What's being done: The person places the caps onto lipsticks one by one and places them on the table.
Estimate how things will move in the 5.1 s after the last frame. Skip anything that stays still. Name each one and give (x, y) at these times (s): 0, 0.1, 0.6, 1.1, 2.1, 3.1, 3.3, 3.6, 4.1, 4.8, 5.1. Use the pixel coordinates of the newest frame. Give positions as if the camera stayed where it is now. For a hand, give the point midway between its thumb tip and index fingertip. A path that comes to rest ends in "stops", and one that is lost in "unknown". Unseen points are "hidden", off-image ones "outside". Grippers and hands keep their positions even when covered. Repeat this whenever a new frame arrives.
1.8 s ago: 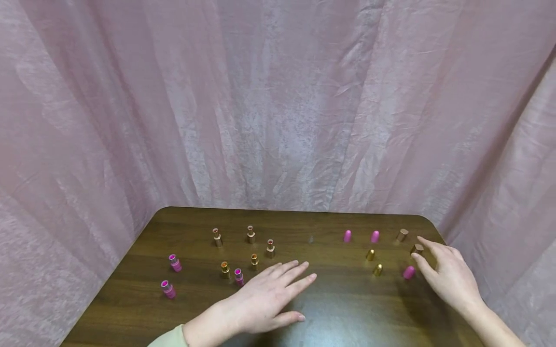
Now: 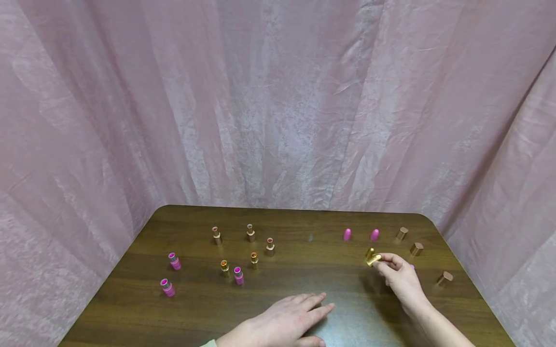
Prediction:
gold lipstick cap: (374, 260) (373, 261) (366, 263) (362, 265) (363, 263) (361, 266) (362, 266) (365, 263) (367, 251) (355, 244) (351, 241)
gold lipstick tube: (225, 268) (225, 268) (225, 268) (225, 268) (225, 268) (223, 267) (224, 267) (223, 262) (240, 244) (272, 239) (279, 241)
left hand: (326, 322) (324, 321) (305, 314) (232, 278) (238, 276) (223, 268) (223, 269) (223, 265) (238, 247) (268, 238) (275, 240)
right hand: (370, 258) (369, 258) (361, 261) (356, 264) (360, 263) (357, 263) (358, 263) (360, 262) (362, 250) (352, 243) (347, 241)

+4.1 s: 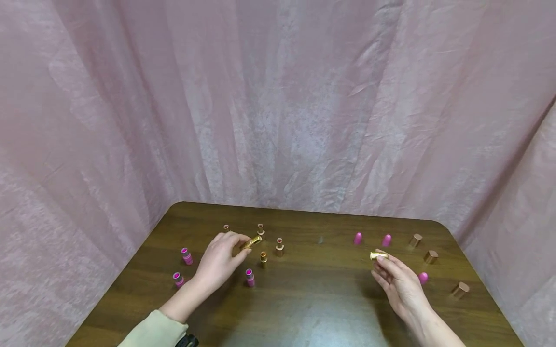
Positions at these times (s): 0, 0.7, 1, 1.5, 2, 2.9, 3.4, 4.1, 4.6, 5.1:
gold lipstick cap: (379, 255) (366, 247) (362, 244) (349, 244) (334, 246) (322, 245) (322, 246) (322, 247) (323, 236) (332, 237)
gold lipstick tube: (252, 242) (283, 237) (290, 239) (300, 241) (308, 244) (308, 245) (308, 244) (313, 247) (319, 240) (331, 243)
left hand: (248, 245) (278, 238) (285, 240) (294, 243) (302, 244) (304, 245) (307, 244) (313, 248) (317, 242) (327, 245)
right hand: (373, 254) (363, 246) (359, 244) (345, 244) (331, 245) (319, 244) (318, 244) (318, 244) (343, 246) (358, 271)

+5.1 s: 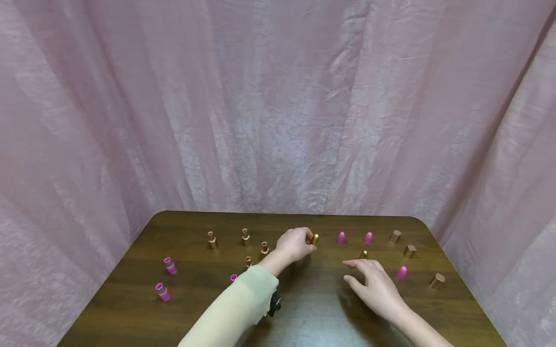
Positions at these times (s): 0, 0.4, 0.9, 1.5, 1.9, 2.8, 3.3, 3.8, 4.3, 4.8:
pink lipstick cap: (401, 273) (401, 273) (401, 273) (401, 273) (401, 273) (402, 271) (403, 270) (392, 261) (380, 258) (380, 264)
left hand: (311, 245) (313, 250) (314, 245) (311, 228) (312, 244) (330, 312) (330, 314) (325, 310) (304, 298) (240, 269)
right hand: (341, 268) (338, 278) (339, 278) (358, 271) (385, 261) (399, 267) (396, 269) (383, 259) (373, 257) (371, 261)

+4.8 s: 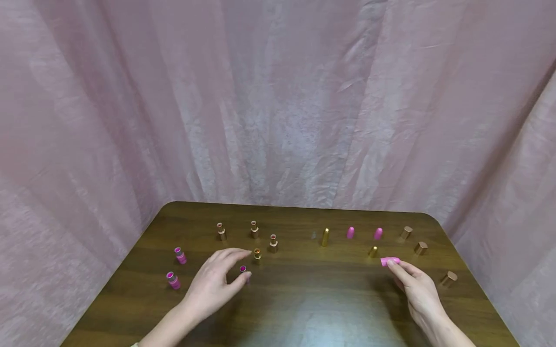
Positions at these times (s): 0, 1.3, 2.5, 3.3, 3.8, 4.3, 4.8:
pink lipstick cap: (390, 261) (381, 264) (365, 258) (339, 253) (322, 253) (317, 256) (315, 258)
pink lipstick tube: (244, 274) (244, 275) (273, 264) (291, 255) (297, 254) stops
left hand: (249, 263) (243, 277) (271, 266) (288, 257) (295, 256) stops
right hand: (381, 258) (373, 261) (357, 256) (333, 252) (317, 252) (313, 256) (311, 258)

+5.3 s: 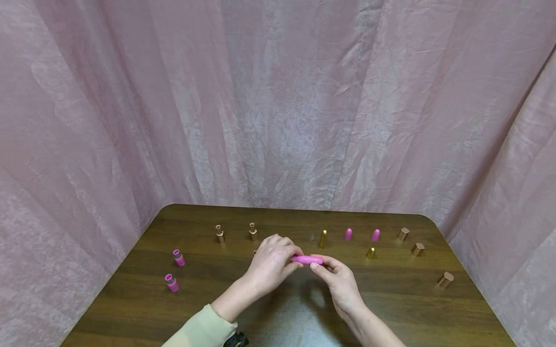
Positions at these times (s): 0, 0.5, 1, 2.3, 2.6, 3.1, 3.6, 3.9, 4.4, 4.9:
pink lipstick cap: (314, 260) (314, 262) (319, 263) (312, 235) stops
pink lipstick tube: (299, 259) (300, 264) (307, 265) (312, 242) stops
left hand: (299, 260) (299, 265) (307, 265) (306, 242) (306, 243) (308, 238) (310, 223) (315, 258) (298, 299) (295, 304)
right hand: (308, 260) (309, 262) (314, 262) (349, 271) (351, 272) (355, 272) (377, 257) (375, 253) (371, 251) (368, 252)

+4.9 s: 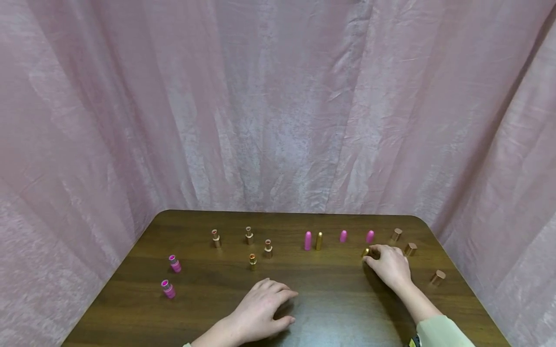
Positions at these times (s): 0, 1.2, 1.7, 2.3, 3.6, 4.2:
gold lipstick tube: (253, 261) (253, 261) (253, 261) (253, 261) (253, 260) (267, 259)
left hand: (293, 305) (290, 309) (271, 295) (228, 280) (251, 264) (262, 262)

